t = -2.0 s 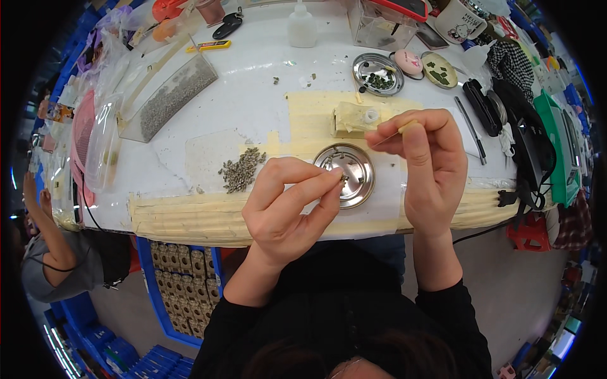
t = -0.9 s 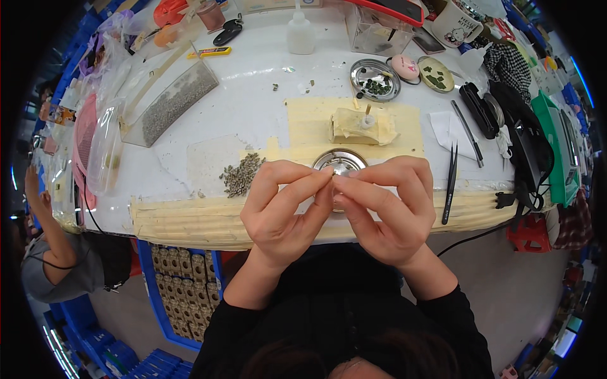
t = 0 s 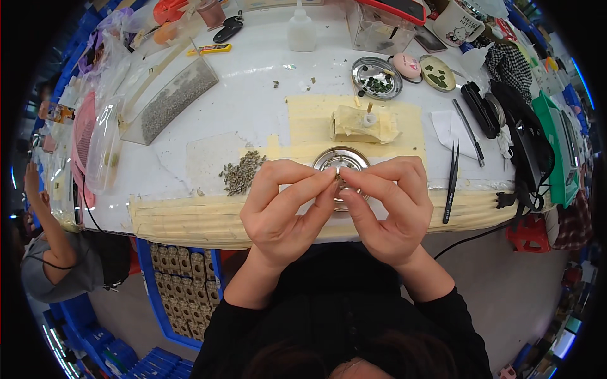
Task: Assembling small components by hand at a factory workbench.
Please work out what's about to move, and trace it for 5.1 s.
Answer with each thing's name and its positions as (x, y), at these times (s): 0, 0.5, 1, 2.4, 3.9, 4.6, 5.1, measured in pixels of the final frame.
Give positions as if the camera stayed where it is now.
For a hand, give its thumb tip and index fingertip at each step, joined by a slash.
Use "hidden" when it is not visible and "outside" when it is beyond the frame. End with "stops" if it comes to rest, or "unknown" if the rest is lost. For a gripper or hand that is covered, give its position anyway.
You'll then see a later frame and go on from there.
small yellowish applicator stick: (370, 108) (370, 108) (370, 108) (370, 108) (362, 109) (375, 154) (376, 151)
right hand: (341, 192)/(344, 173) (340, 198)/(348, 184) (334, 200)/(336, 183) (333, 194)/(336, 183) (369, 114)/(376, 108) (378, 151)/(371, 149) (379, 150)/(372, 148)

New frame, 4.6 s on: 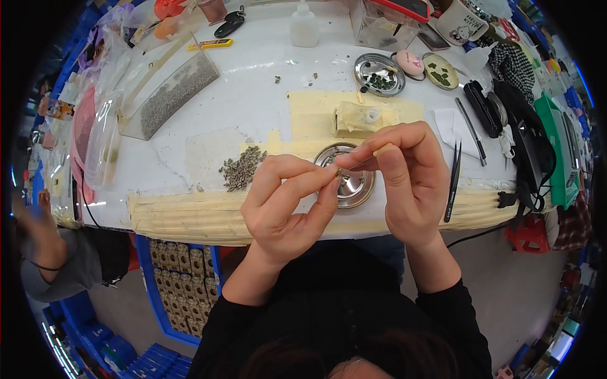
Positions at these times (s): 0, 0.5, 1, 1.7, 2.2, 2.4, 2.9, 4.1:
small yellowish applicator stick: (379, 151) (380, 148) (377, 149) (378, 107) (370, 114) stops
right hand: (382, 147)/(374, 146) (383, 147)/(375, 145) (385, 149)/(372, 148) (387, 105)/(391, 99) (335, 182)/(339, 177) (335, 189)/(340, 174) (335, 185)/(335, 175) (346, 179)/(350, 162)

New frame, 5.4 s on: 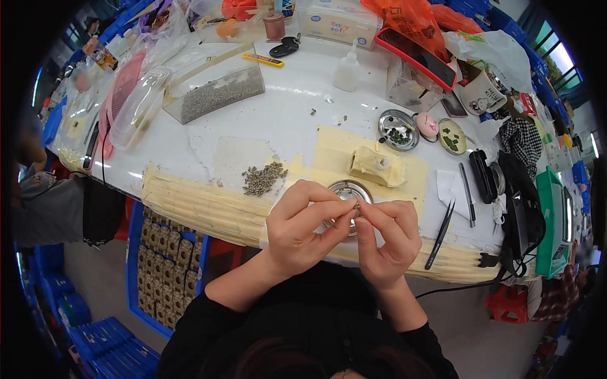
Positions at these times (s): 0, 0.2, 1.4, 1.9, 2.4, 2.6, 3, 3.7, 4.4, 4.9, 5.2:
right hand: (352, 217)/(360, 199) (360, 214)/(360, 211) (347, 227)/(358, 204) (345, 229)/(352, 211) (348, 227)/(356, 208) (347, 225)/(354, 206) (342, 234)/(348, 219) (342, 233)/(348, 215) (349, 229)/(359, 215) (348, 230)/(355, 213) (350, 234)/(360, 217)

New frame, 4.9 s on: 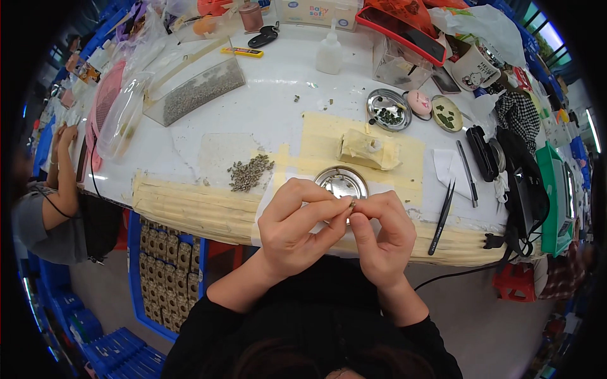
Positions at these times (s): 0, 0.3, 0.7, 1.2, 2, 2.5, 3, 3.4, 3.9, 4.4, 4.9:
tiny metal jewelry component: (352, 204) (347, 200) (353, 206) (344, 204) (359, 215) (354, 205) (355, 213) (344, 205) (347, 206) (349, 210) (342, 206)
left hand: (342, 210)/(346, 200) (339, 206)/(344, 195) (344, 212)/(349, 200) (342, 212)/(343, 200) (346, 220)/(355, 208) (343, 211)/(350, 199) (344, 216)/(349, 207) (340, 210)/(341, 200) (340, 212)/(345, 202) (338, 215)/(344, 205) (336, 213)/(337, 201)
right hand: (343, 220)/(350, 202) (345, 225)/(354, 205) (346, 218)/(353, 197) (344, 220)/(350, 203) (357, 209)/(358, 212) (359, 218)/(361, 204) (350, 222)/(353, 198) (345, 223)/(349, 204) (346, 223)/(351, 208) (341, 221)/(345, 201) (339, 221)/(346, 200)

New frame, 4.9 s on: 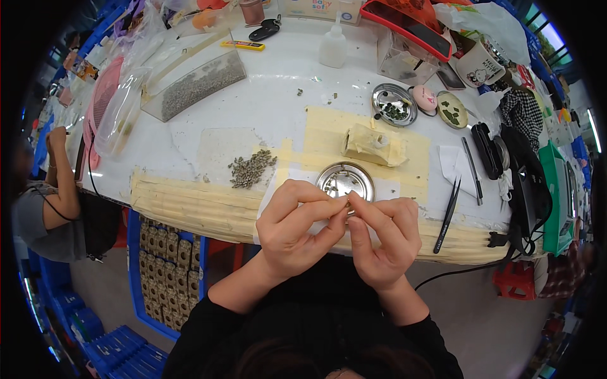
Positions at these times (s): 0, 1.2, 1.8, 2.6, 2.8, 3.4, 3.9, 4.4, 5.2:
tiny metal jewelry component: (348, 203) (359, 209) (350, 203) (353, 204) (354, 206) (356, 209) (352, 205) (354, 209) (357, 210)
left hand: (341, 210)/(343, 197) (342, 220)/(355, 205) (341, 207)/(345, 196) (340, 213)/(347, 198) (340, 215)/(348, 200) (344, 212)/(352, 202) (341, 212)/(348, 201) (341, 214)/(347, 202) (344, 217)/(352, 204)
right hand: (345, 218)/(352, 196) (353, 215)/(357, 208) (354, 217)/(366, 209) (348, 212)/(362, 202) (350, 209)/(361, 206) (359, 206)/(365, 207) (353, 211)/(360, 205) (344, 219)/(353, 196) (351, 215)/(355, 203)

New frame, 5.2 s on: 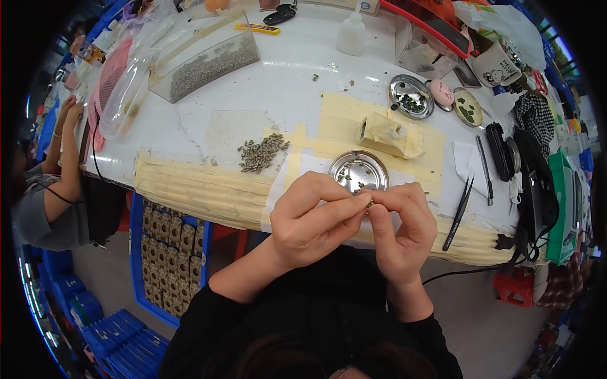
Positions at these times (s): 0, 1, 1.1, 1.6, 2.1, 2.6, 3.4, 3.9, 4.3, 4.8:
tiny metal jewelry component: (370, 202) hidden hidden (366, 193) (386, 200) (375, 198) stops
left hand: (357, 208)/(367, 195) (349, 196)/(355, 185) (350, 197)/(355, 187) (356, 203)/(362, 190) (367, 206)/(381, 195) (361, 204)/(369, 192) stops
right hand: (364, 207)/(368, 195) (359, 206)/(362, 187) (369, 209)/(361, 187) (366, 202)/(373, 191) (381, 205)/(383, 200) (363, 211)/(369, 196) (362, 208)/(368, 193) (365, 205)/(376, 190) (364, 208)/(376, 192) (361, 208)/(370, 195)

